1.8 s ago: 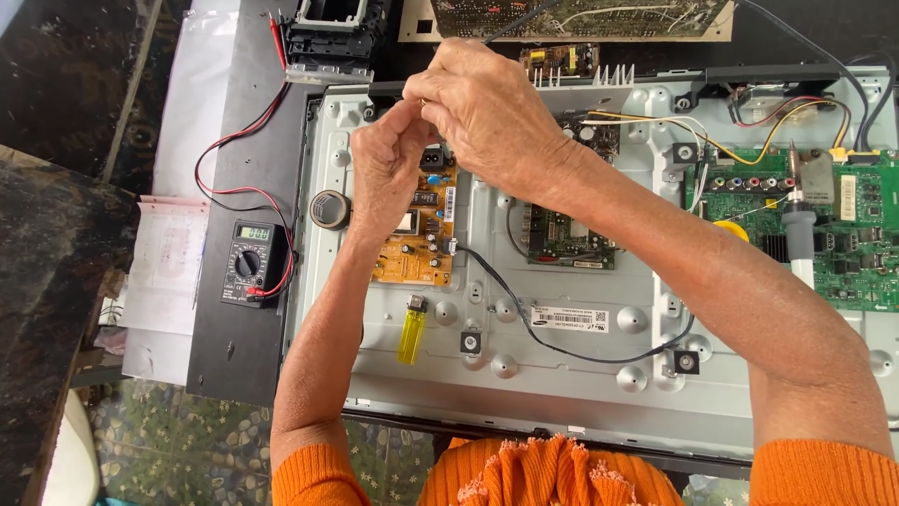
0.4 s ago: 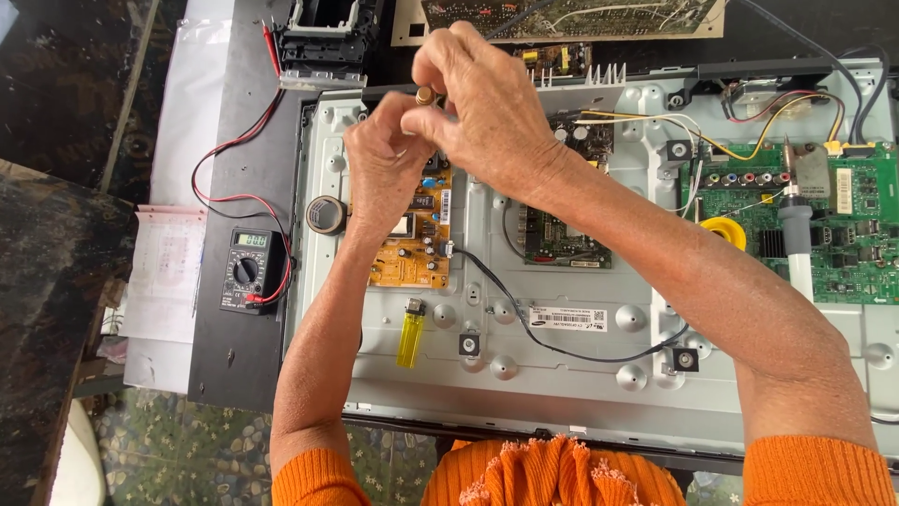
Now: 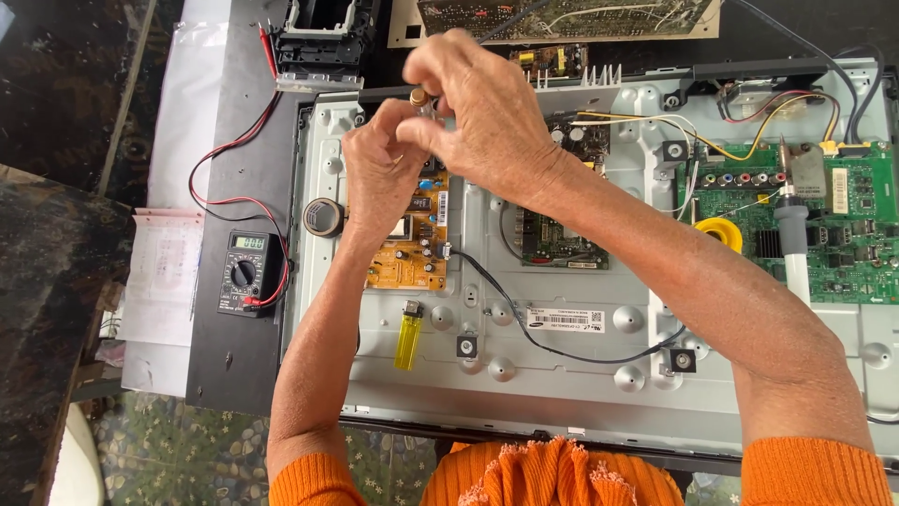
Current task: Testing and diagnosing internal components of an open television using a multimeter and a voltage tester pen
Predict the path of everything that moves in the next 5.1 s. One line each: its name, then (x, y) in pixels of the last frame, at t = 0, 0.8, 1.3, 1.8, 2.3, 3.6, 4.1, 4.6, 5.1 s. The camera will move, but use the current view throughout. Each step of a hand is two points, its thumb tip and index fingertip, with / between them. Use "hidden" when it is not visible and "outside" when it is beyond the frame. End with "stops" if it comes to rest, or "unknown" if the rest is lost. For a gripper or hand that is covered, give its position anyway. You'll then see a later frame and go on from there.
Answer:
voltage tester screwdriver with brass cap: (424, 103) (431, 101) (423, 102) (425, 106) (434, 117) (419, 133) (428, 126) (435, 121) (406, 136)
left hand: (422, 128)/(420, 133) (444, 130)/(445, 122) (431, 132)/(418, 138) (440, 139)/(450, 133) (436, 147)/(441, 153) (412, 169)/(410, 179) (403, 157)/(436, 165) (405, 154)/(435, 164) (392, 171)/(411, 161)
right hand: (407, 132)/(418, 91) (422, 116)/(421, 87) (412, 111)/(426, 100) (431, 104)/(417, 99) (411, 120)/(437, 111) (434, 149)/(417, 120) (422, 117)/(449, 104) (461, 130)/(437, 106) (434, 127)/(405, 115)

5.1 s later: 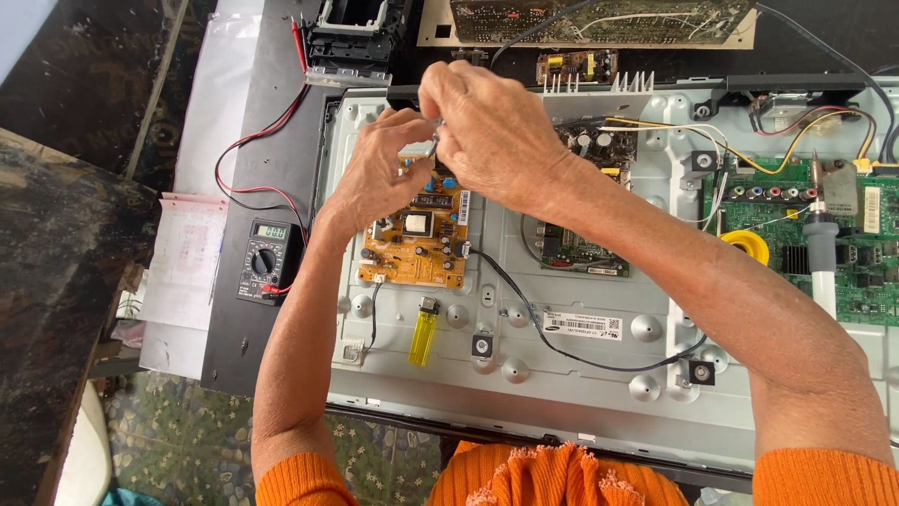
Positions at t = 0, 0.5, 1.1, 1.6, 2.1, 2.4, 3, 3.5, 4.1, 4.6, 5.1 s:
voltage tester screwdriver with brass cap: (437, 132) (409, 151) hidden hidden (391, 106) (409, 107) (417, 102) (419, 101) (411, 105) (409, 118) (419, 117)
left hand: (420, 166)/(440, 158) (434, 148)/(432, 165) (429, 147)/(430, 159) (402, 145)/(426, 127) (411, 118)/(390, 132) (417, 142)/(432, 125) (432, 133)/(430, 131) (417, 135)/(425, 145) (435, 141)/(432, 121) (407, 146)/(431, 120) (417, 146)/(431, 145)
right hand: (466, 124)/(439, 111) (445, 138)/(423, 115) (396, 127)/(427, 85) (422, 133)/(404, 108) (370, 129)/(402, 94) (419, 106)/(399, 107) (409, 113)/(399, 93) (407, 115)/(406, 92) (403, 101)/(410, 107) (419, 108)/(412, 116) (401, 120)/(420, 100)

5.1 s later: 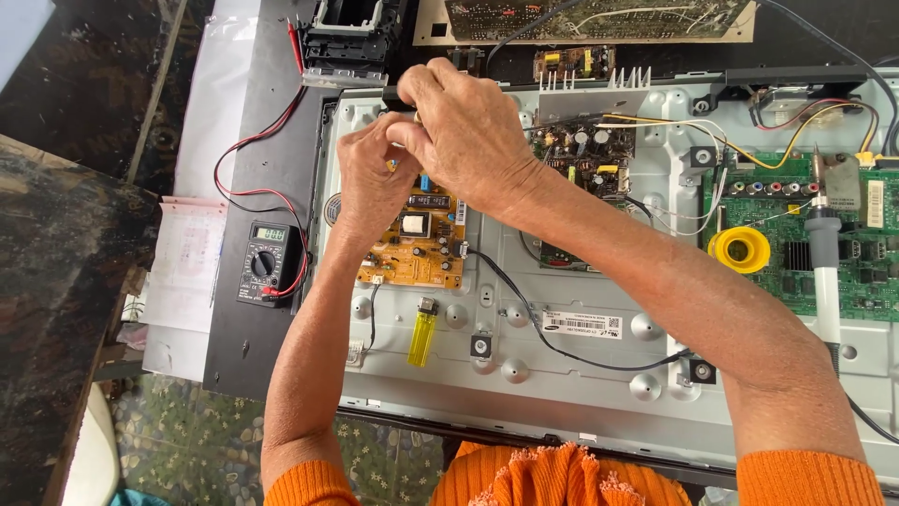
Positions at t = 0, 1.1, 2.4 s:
voltage tester screwdriver with brass cap: (412, 118) (399, 128) (561, 219)
left hand: (411, 147)/(425, 147) (407, 162)/(407, 173) (442, 230)/(415, 188)
right hand: (393, 122)/(412, 102) (419, 149)/(397, 123) (479, 255)/(490, 247)

